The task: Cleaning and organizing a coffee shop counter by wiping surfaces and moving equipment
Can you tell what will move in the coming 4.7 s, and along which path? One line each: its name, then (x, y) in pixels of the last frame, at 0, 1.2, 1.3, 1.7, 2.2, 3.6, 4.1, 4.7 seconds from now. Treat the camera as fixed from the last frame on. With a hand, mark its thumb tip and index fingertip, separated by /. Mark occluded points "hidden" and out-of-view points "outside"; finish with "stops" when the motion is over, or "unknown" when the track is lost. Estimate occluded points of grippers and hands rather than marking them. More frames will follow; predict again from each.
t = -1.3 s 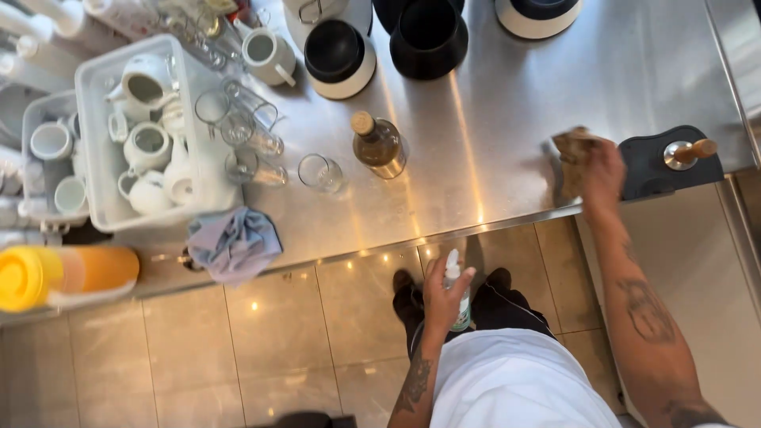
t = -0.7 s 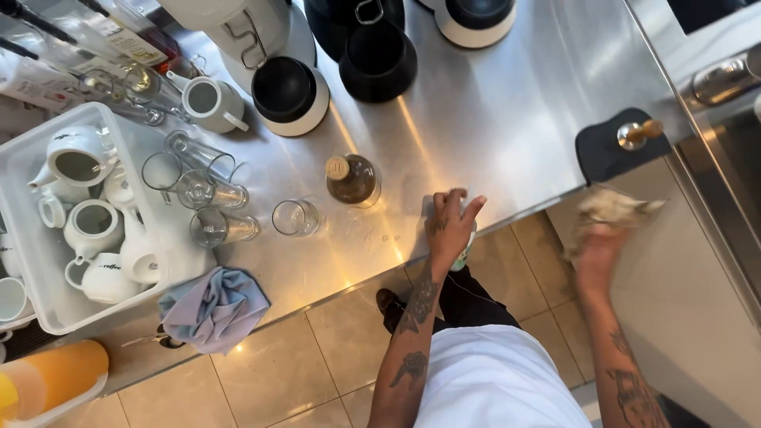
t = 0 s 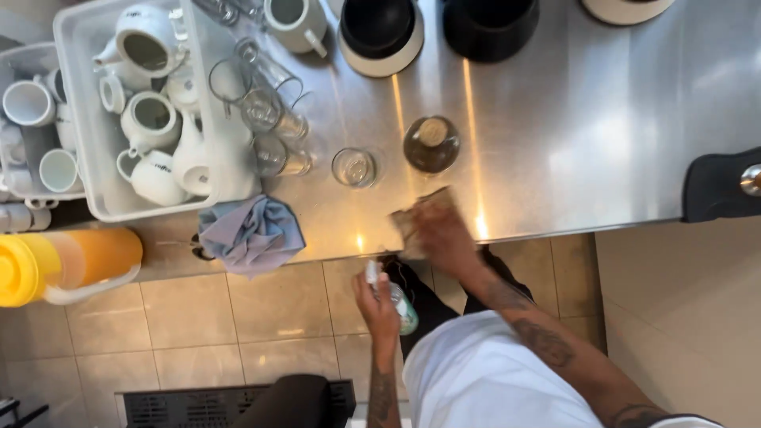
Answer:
brown cleaning cloth: (419, 221) (581, 251) (526, 210) (393, 215) (463, 201) (316, 226) (437, 218) (433, 162)
small spray bottle with white nozzle: (396, 304) (420, 266) (414, 280) (306, 305) (246, 306) (270, 289) (236, 290) (362, 258)
left hand: (380, 272)/(378, 261) (434, 244)/(428, 239) (424, 248)/(420, 245) (309, 293)/(317, 269) (261, 304)/(264, 280) (272, 261)/(270, 246) (239, 262)/(236, 256) (370, 242)/(363, 228)
right hand: (430, 224)/(422, 204) (578, 259)/(600, 249) (528, 226)/(549, 201) (399, 237)/(398, 216) (427, 211)/(440, 198) (315, 242)/(314, 224) (429, 234)/(439, 207) (396, 168)/(424, 136)

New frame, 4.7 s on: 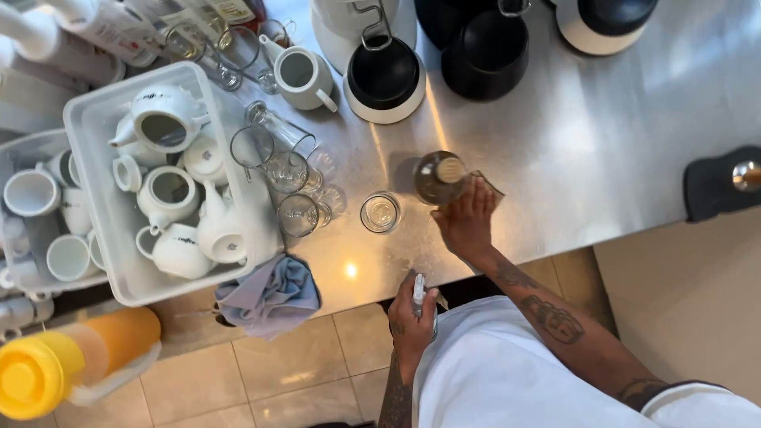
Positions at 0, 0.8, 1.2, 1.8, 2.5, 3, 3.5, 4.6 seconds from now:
brown cleaning cloth: (471, 200) (508, 119) (623, 127) (470, 165) (610, 155) outside outside (725, 167)
small spray bottle with white nozzle: (424, 307) (438, 301) (448, 294) (463, 300) (522, 292) (707, 217) (727, 178) (647, 192)
left hand: (431, 290)/(419, 276) (441, 283)/(427, 270) (451, 281)/(436, 268) (468, 287)/(456, 269) (527, 279)/(515, 259) (693, 199)/(674, 186) (709, 160)/(685, 149) (632, 217)/(583, 184)
right hand: (435, 211)/(457, 177) (506, 139)/(507, 120) (606, 155)/(621, 123) (459, 185)/(454, 156) (577, 166)/(597, 131) (755, 102)/outside (743, 71)/(760, 43) (741, 282)/(731, 270)

